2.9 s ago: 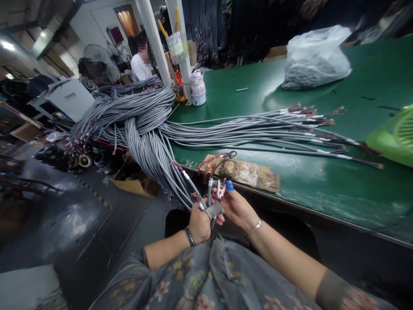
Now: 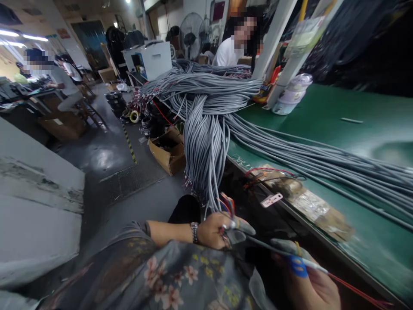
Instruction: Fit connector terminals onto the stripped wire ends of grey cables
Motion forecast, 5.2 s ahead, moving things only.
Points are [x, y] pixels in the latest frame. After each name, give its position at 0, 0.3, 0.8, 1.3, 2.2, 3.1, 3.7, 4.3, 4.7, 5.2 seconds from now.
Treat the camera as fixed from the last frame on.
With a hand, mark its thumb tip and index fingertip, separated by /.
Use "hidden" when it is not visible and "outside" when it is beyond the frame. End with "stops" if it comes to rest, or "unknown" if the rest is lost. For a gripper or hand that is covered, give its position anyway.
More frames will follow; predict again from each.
bunch of grey cables with stripped ends: [229, 224] [200, 213] [239, 211] [229, 181] [236, 188] [249, 209] [238, 201] [238, 198] [240, 203] [236, 197]
left hand: [244, 232]/[244, 228] [215, 213]/[221, 220] [247, 222]/[241, 228] [240, 183]/[248, 200] [257, 197]/[259, 196] [262, 229]/[252, 225] [255, 214]/[240, 217] [254, 210]/[237, 217] [257, 221]/[238, 220] [250, 209]/[237, 218]
right hand: [287, 258]/[278, 252] [292, 258]/[281, 251] [272, 228]/[263, 223] [230, 215]/[229, 213] [236, 220]/[221, 217] [257, 214]/[252, 216] [249, 202]/[246, 212] [248, 202]/[240, 203] [248, 202]/[250, 208] [258, 208]/[245, 208]

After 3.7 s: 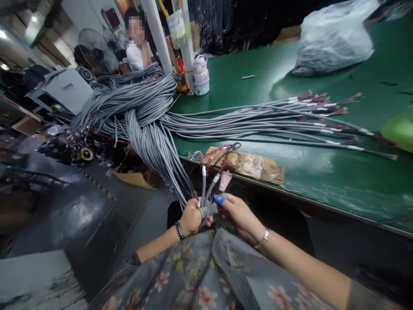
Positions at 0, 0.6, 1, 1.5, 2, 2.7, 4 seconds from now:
bunch of grey cables with stripped ends: [205, 200] [203, 198] [208, 201] [201, 198] [202, 198] [197, 196] [210, 189]
left hand: [220, 205]/[214, 213] [218, 202]/[212, 214] [225, 211]/[214, 217] [215, 203]/[212, 215] [216, 202]/[212, 215] [212, 198]/[208, 209] [226, 195]/[222, 203]
right hand: [212, 197]/[217, 204] [210, 200]/[208, 199] [212, 196]/[217, 198] [219, 200]/[213, 203] [210, 199]/[214, 203] [210, 198]/[214, 202] [226, 169]/[219, 179]

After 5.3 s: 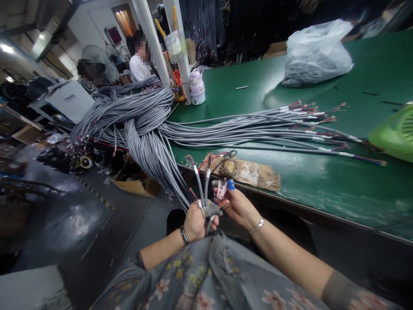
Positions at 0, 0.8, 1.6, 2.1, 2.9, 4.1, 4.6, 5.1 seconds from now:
bunch of grey cables with stripped ends: [205, 200] [204, 200] [206, 204] [208, 204] [204, 208] [201, 206] stops
left hand: [220, 204]/[218, 214] [220, 201]/[219, 212] [222, 205]/[218, 214] [224, 205]/[218, 214] [222, 211]/[215, 218] [216, 209]/[214, 218] [211, 204]/[212, 216] [211, 205]/[212, 218]
right hand: [224, 179]/[216, 186] [226, 181]/[216, 188] [223, 179]/[216, 186] [223, 180]/[215, 188] [232, 195]/[216, 200] [212, 207]/[213, 209] stops

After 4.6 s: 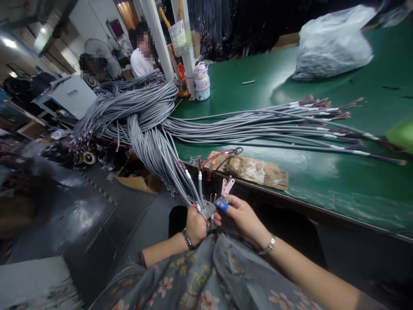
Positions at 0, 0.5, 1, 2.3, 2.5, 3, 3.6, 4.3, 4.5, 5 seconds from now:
bunch of grey cables with stripped ends: [201, 202] [202, 203] [203, 204] [212, 197] [210, 198] [207, 198] [209, 200] [210, 205] [214, 207] [207, 201]
left hand: [215, 202]/[216, 213] [216, 203]/[216, 216] [219, 205]/[218, 216] [228, 198]/[229, 208] [226, 200]/[225, 212] [223, 200]/[222, 209] [225, 201]/[223, 210] [227, 210]/[221, 218] [232, 215]/[224, 219] [222, 204]/[219, 213]
right hand: [217, 203]/[220, 205] [215, 202]/[218, 205] [215, 201]/[219, 206] [229, 179]/[221, 191] [234, 177]/[221, 187] [231, 179]/[220, 184] [231, 178]/[221, 186] [223, 205]/[222, 209] [222, 207]/[223, 210] [228, 202]/[228, 208]

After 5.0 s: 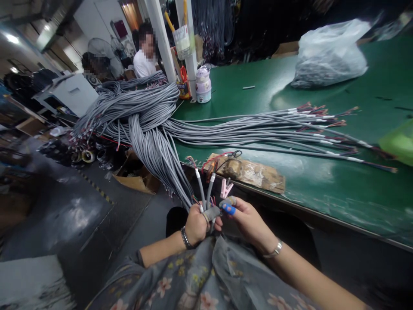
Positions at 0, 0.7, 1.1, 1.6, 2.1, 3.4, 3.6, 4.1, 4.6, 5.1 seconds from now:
bunch of grey cables with stripped ends: [206, 202] [210, 197] [208, 198] [217, 211] [208, 203] [197, 202] [199, 202] [205, 205] [201, 203] [206, 196]
left hand: [221, 205]/[217, 214] [226, 203]/[222, 210] [224, 204]/[219, 212] [235, 224]/[224, 226] [225, 208]/[220, 219] [213, 202]/[210, 210] [215, 204]/[213, 213] [221, 212]/[219, 220] [218, 205]/[214, 214] [223, 201]/[220, 205]
right hand: [226, 204]/[226, 210] [231, 179]/[218, 188] [238, 180]/[221, 193] [221, 212]/[223, 216] [221, 207]/[223, 210] [215, 204]/[217, 206] [215, 204]/[215, 205] [215, 205]/[215, 208] [225, 203]/[221, 208] [229, 182]/[220, 190]

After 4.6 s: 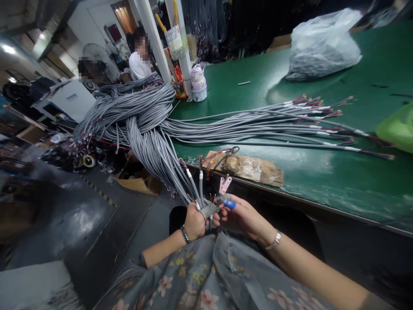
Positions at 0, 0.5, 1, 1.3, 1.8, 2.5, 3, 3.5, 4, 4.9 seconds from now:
bunch of grey cables with stripped ends: [201, 201] [205, 193] [207, 195] [207, 196] [205, 195] [205, 200] [211, 207] [205, 203] stops
left hand: [217, 202]/[214, 211] [222, 197]/[220, 202] [225, 201]/[221, 205] [224, 202]/[220, 208] [223, 198]/[220, 206] [222, 202]/[218, 210] [230, 215]/[220, 217] [222, 206]/[218, 214] [219, 204]/[216, 210] [219, 204]/[215, 212]
right hand: [224, 200]/[221, 204] [227, 178]/[220, 187] [226, 177]/[220, 183] [231, 173]/[221, 183] [229, 176]/[220, 184] [235, 190]/[221, 199] [218, 209]/[220, 210] [218, 204]/[219, 206] [217, 202]/[222, 206] [220, 200]/[224, 208]

